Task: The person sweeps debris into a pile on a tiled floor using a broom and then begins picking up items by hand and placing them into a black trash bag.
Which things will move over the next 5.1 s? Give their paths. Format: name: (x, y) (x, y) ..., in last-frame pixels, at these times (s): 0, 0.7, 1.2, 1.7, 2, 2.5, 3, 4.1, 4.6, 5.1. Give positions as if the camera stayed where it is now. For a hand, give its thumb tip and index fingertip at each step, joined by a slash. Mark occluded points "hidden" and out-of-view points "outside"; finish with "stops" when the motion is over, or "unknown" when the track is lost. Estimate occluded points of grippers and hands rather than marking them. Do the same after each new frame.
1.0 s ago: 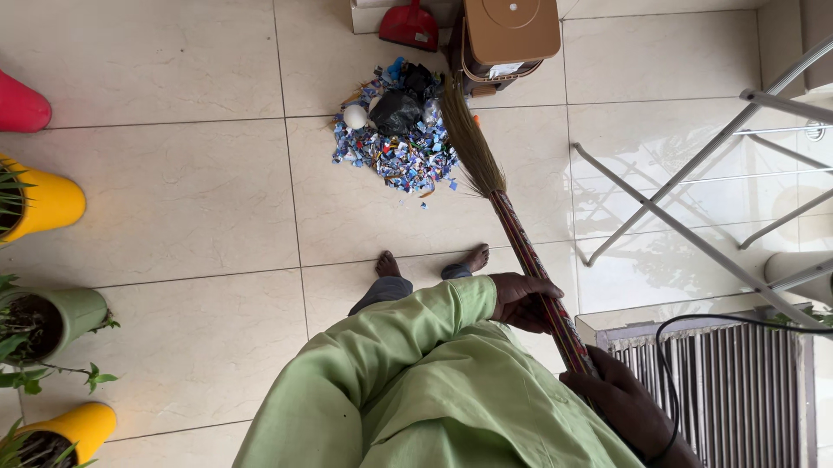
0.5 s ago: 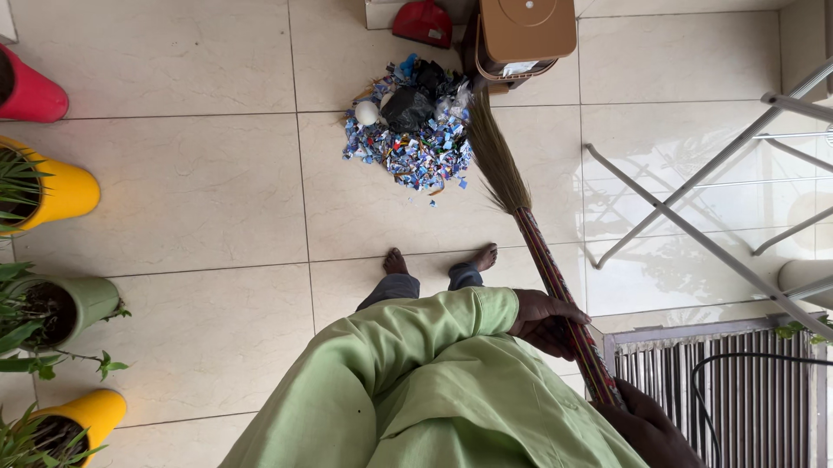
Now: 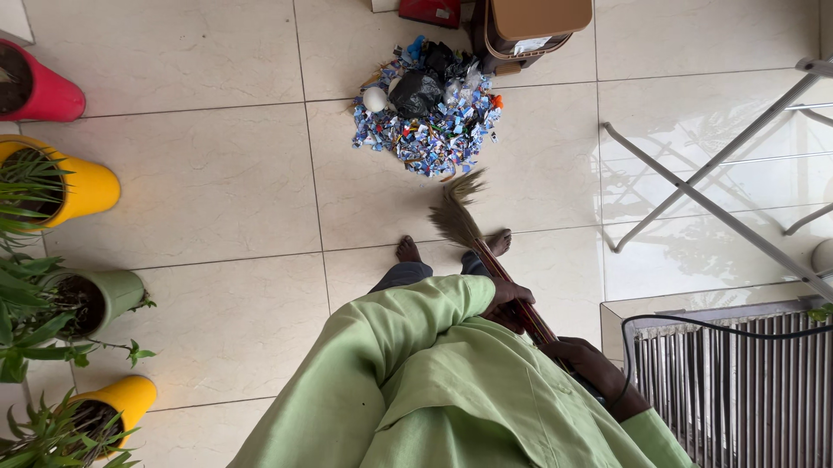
grass broom with red handle: (495, 269) (541, 224) (581, 217) (692, 114) (721, 45) (727, 2) outside (571, 62) (549, 84) (544, 84)
left hand: (534, 301)/(529, 320) (604, 302)/(603, 327) (627, 289)/(618, 311) (682, 233)/(653, 239) (703, 168)/(671, 172) (725, 130)/(707, 119) (565, 11)/(551, 21) (470, 7)/(460, 13) (447, 39)/(439, 38) (438, 37)/(435, 43)
right hand: (550, 349)/(540, 360) (639, 386)/(630, 370) (623, 365)/(620, 360) (675, 203)/(665, 210) (691, 129)/(685, 139) (688, 84)/(684, 96) (653, 69)/(655, 77) (526, 131)/(533, 137) (501, 145)/(503, 149) (503, 140)/(514, 146)

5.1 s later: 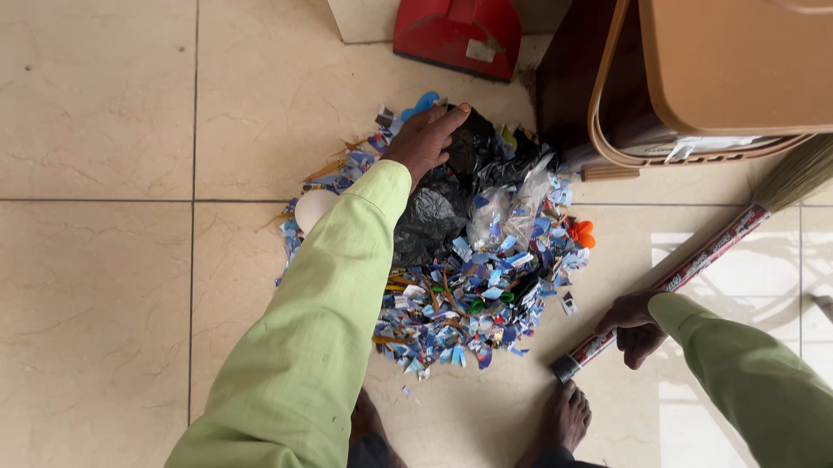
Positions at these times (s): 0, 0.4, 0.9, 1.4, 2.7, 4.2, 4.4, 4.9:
grass broom with red handle: (729, 237) (654, 441) stops
black plastic bag: (427, 221) (427, 221) (427, 221) (409, 226) (415, 246) (414, 236) (428, 257) (432, 262)
crumpled black plastic bag: (484, 146) (484, 146) (484, 146) (484, 146) (484, 146) (484, 146) (484, 146) (468, 157)
left hand: (461, 110)/(457, 120) (438, 69)/(430, 82) (429, 168)/(390, 172) (396, 243)/(388, 179) (418, 252)/(418, 229) (341, 225)/(353, 208) (363, 276)/(381, 249) (426, 237)/(419, 215)
right hand: (595, 329)/(622, 348) (520, 240)/(535, 263) (457, 192)/(460, 201) (446, 237)/(439, 191) (465, 241)/(436, 205) (500, 260)/(491, 252) (508, 270)/(511, 262) (479, 192)/(470, 177)

